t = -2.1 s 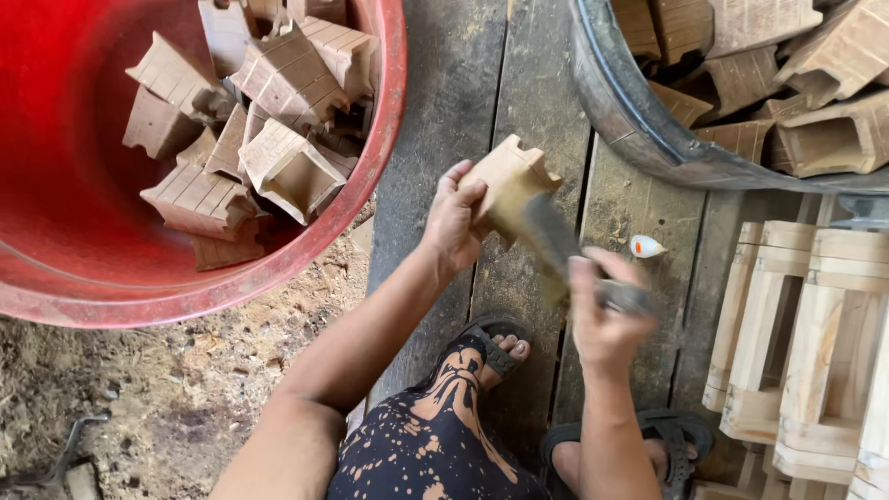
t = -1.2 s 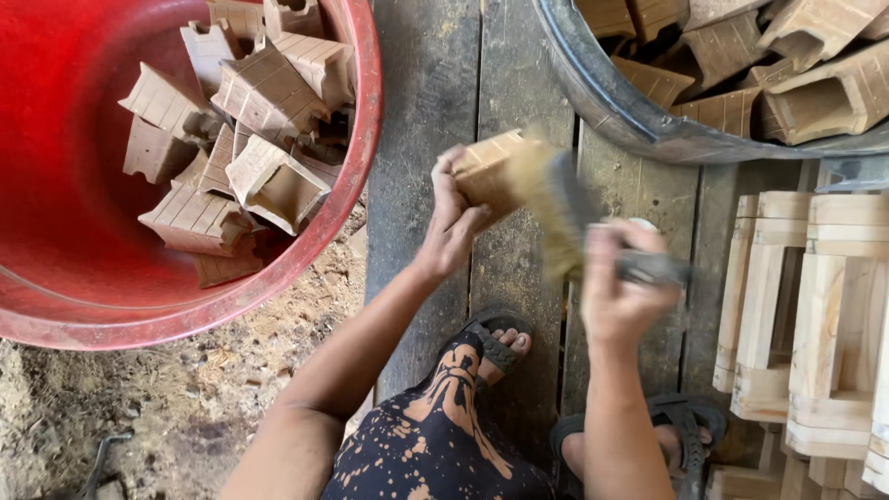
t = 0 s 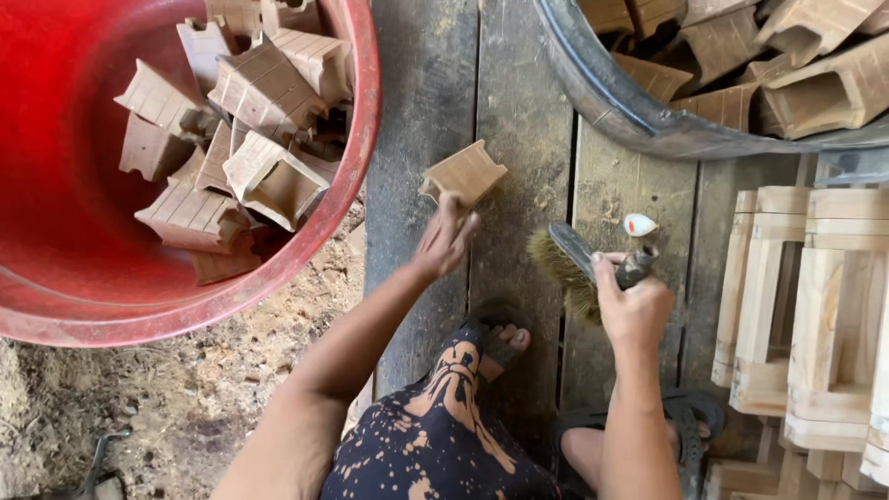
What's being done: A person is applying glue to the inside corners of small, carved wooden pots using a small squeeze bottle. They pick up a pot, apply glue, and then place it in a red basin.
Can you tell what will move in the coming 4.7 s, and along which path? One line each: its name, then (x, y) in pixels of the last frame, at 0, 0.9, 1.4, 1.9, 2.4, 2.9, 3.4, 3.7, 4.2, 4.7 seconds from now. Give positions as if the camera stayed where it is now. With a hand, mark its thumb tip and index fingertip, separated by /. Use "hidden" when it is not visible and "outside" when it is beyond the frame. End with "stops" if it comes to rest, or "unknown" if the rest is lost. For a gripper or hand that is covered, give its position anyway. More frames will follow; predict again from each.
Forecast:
carved wooden pot: (465, 175) (473, 180) (463, 166) (459, 138) (475, 155) (477, 160) (474, 158) (471, 160) (490, 207) (501, 179)
hand brush with dark handle and straw bristles: (574, 258) (545, 218) (558, 197) (563, 237) (587, 171) (553, 209) (561, 235) (585, 210) (560, 210) (561, 230)
left hand: (476, 219)/(465, 209) (449, 168)/(463, 168) (425, 152)/(454, 143) (465, 172)/(460, 137) (484, 188)/(481, 162) (430, 168)/(484, 160) (424, 168)/(478, 151) (411, 165)/(477, 149) (495, 232)/(499, 219) (489, 192)/(439, 120)
right hand: (601, 261)/(606, 262) (560, 219)/(567, 222) (591, 203)/(594, 207) (581, 240)/(601, 248) (621, 179)/(626, 184) (587, 210)/(592, 222) (579, 234)/(603, 251) (608, 210)/(625, 230) (579, 210)/(588, 215) (533, 228)/(544, 216)

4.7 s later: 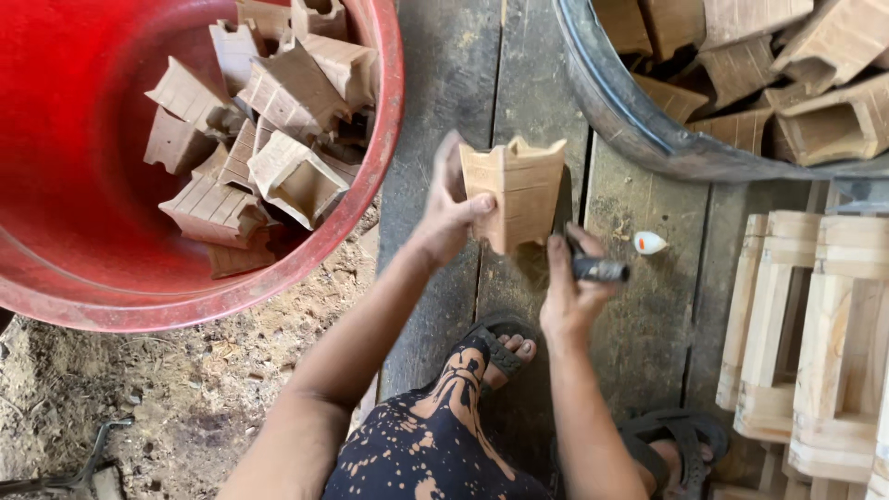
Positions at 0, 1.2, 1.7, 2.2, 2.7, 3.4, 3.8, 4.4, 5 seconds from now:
carved wooden pot: (513, 192) (487, 198) (469, 204) (484, 198) (501, 196) (497, 192) (494, 191) (482, 189) (497, 185)
hand brush with dark handle and straw bristles: (569, 243) (646, 219) (567, 223) (625, 213) (583, 232) (599, 201) (619, 216) (608, 220) (567, 204)
left hand: (502, 204)/(454, 133) (465, 187)/(490, 162) (441, 197)/(476, 169) (460, 179)/(485, 166) (460, 167)/(519, 166) (512, 219)/(488, 153) (499, 213)/(487, 148) (445, 170)/(484, 166) (517, 221)/(486, 133)
right hand: (543, 240)/(554, 229) (679, 248)/(687, 245) (589, 233)/(598, 230) (664, 241)/(656, 241) (602, 259)/(607, 244) (619, 221)/(630, 221) (659, 239)/(659, 231) (636, 231)/(637, 230) (601, 224)/(615, 219)

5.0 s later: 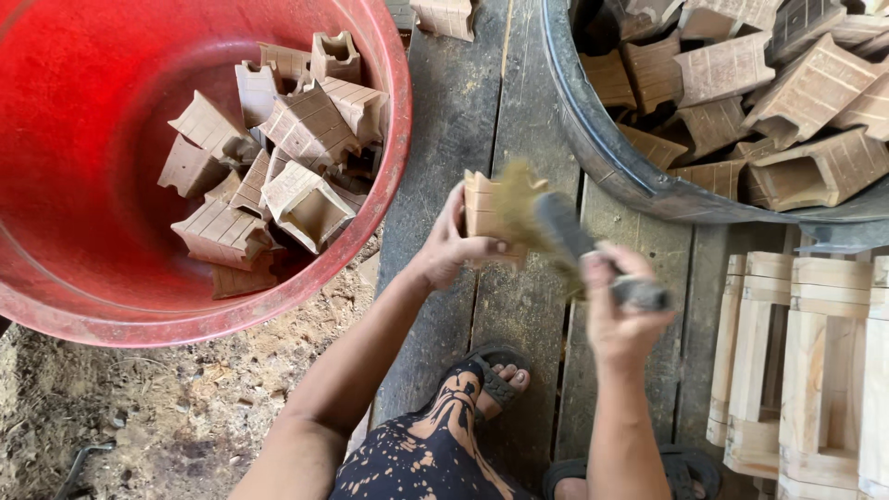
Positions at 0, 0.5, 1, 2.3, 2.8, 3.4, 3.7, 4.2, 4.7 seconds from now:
carved wooden pot: (497, 215) (475, 223) (502, 225) (475, 214) (474, 221) (471, 213) (468, 204) (473, 205) (492, 225)
hand brush with dark handle and straw bristles: (561, 235) (576, 243) (574, 255) (598, 248) (590, 245) (602, 246) (559, 260) (671, 261) (712, 230)
left hand: (515, 249)/(488, 169) (465, 227)/(480, 213) (487, 223)/(493, 192) (439, 208)/(470, 201) (439, 198)/(475, 192) (433, 186)/(485, 199) (423, 191)/(476, 196) (477, 252)/(441, 177) (488, 263)/(463, 194)
right hand: (592, 253)/(605, 250) (611, 255)/(613, 245) (589, 272)/(595, 264) (613, 262)/(622, 262) (620, 269)/(636, 260) (612, 258)/(623, 253) (577, 279)/(592, 271) (705, 279)/(703, 287) (747, 259)/(752, 269)

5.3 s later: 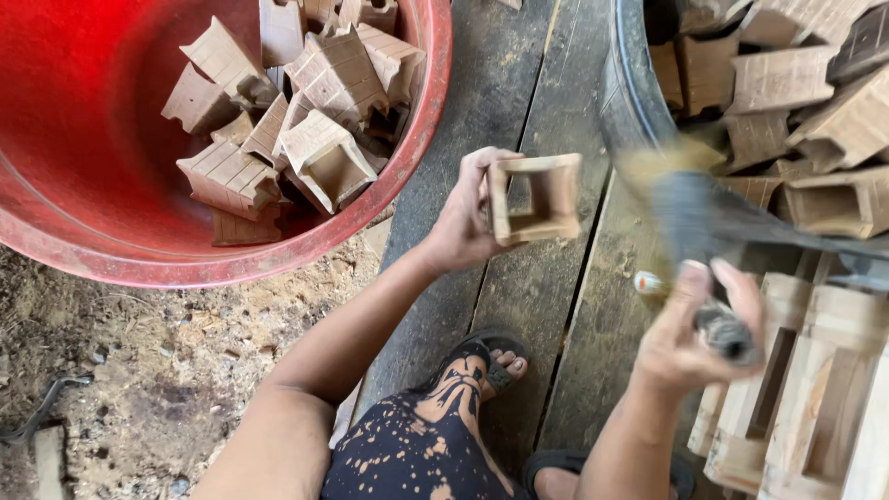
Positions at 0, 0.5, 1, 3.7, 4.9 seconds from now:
carved wooden pot: (535, 199) (511, 207) (408, 111) (243, 140) (243, 140)
hand brush with dark handle and straw bristles: (686, 229) (666, 269) (643, 270) (691, 368) (673, 365)
carved wooden pot: (808, 18) (808, 18) (808, 18) (815, 38) (527, 281)
left hand: (524, 240)/(508, 160) (478, 177)/(511, 189) (352, 97)/(405, 82) (749, 23)/outside (510, 263)/(512, 243)
right hand: (700, 266)/(756, 309) (697, 319)/(685, 310) (676, 281)/(679, 279) (738, 387)/(741, 374) (712, 377)/(707, 378)

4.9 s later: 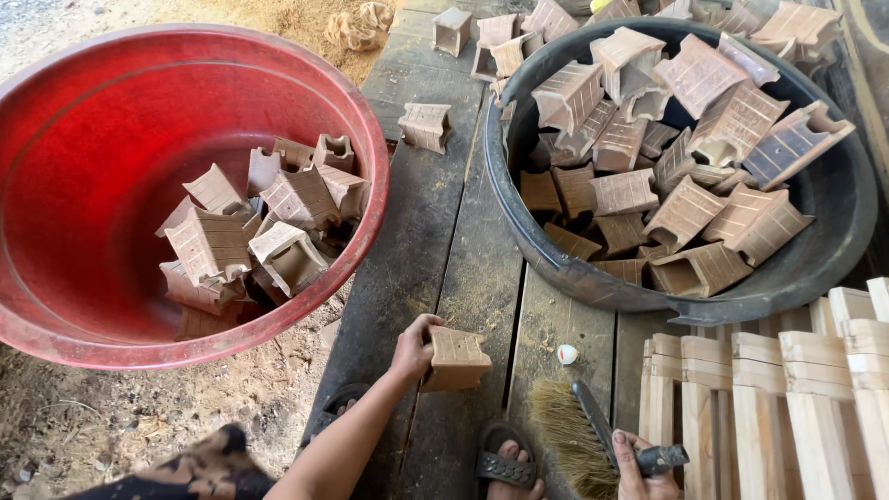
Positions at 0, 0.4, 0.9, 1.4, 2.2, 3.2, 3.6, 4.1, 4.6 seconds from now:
hand brush with dark handle and straw bristles: (589, 428) (592, 424) (614, 351) (537, 340) (557, 350) (599, 369) (550, 349) (551, 350) (588, 355)
carved wooden pot: (454, 358) (441, 366) (479, 316) (477, 315) (479, 305) (469, 299) (523, 355) (489, 331) (467, 318)
left hand: (441, 346)/(442, 327) (413, 334)/(426, 358) (440, 298)/(459, 296) (437, 300)/(464, 299) (459, 299)/(475, 300) (449, 295)/(451, 292) (500, 368)/(502, 359) (508, 369)/(469, 296) (473, 339)/(473, 308)
right hand: (620, 434)/(621, 438) (621, 437)/(619, 430) (645, 377)/(651, 377) (558, 353)/(565, 352) (577, 364)/(585, 362) (612, 382)/(621, 384) (564, 361)/(567, 357) (564, 380)/(579, 369) (612, 380)/(627, 367)

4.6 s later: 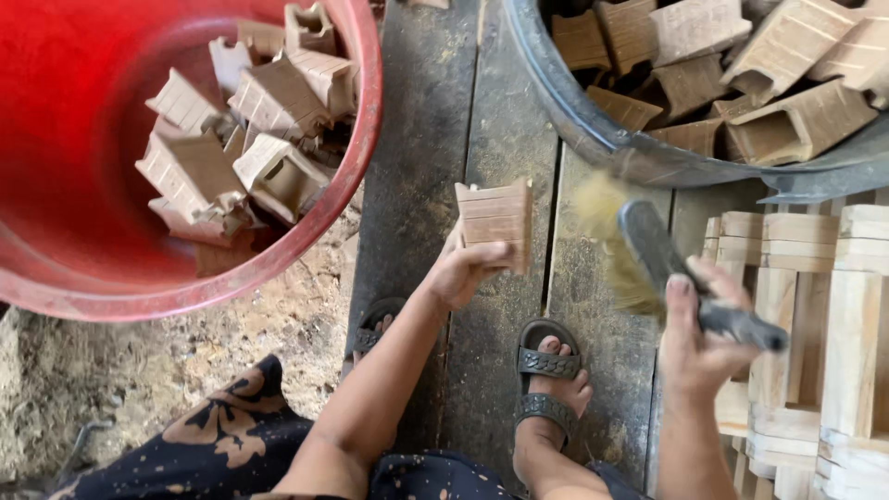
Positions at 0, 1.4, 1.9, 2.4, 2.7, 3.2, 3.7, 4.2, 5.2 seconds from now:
hand brush with dark handle and straw bristles: (650, 256) (597, 278) (660, 242) (657, 271) (721, 276) (751, 274) (694, 288) (672, 295) (613, 346)
carved wooden pot: (496, 226) (514, 231) (495, 231) (528, 227) (522, 229) (534, 237) (505, 220) (503, 218) (524, 226)
left hand: (505, 250)/(502, 209) (513, 254)/(506, 206) (462, 227)/(507, 205) (524, 276)/(507, 193) (528, 270)/(494, 185) (536, 277)/(508, 197) (525, 252)/(469, 196) (527, 251)/(464, 196) (539, 270)/(493, 206)
right hand: (681, 285)/(702, 267) (623, 319)/(636, 288) (689, 270)/(709, 255) (696, 300)/(703, 284) (762, 301)/(763, 304) (807, 343)/(806, 332) (725, 326)/(751, 321) (712, 347)/(740, 340) (626, 401)/(604, 357)

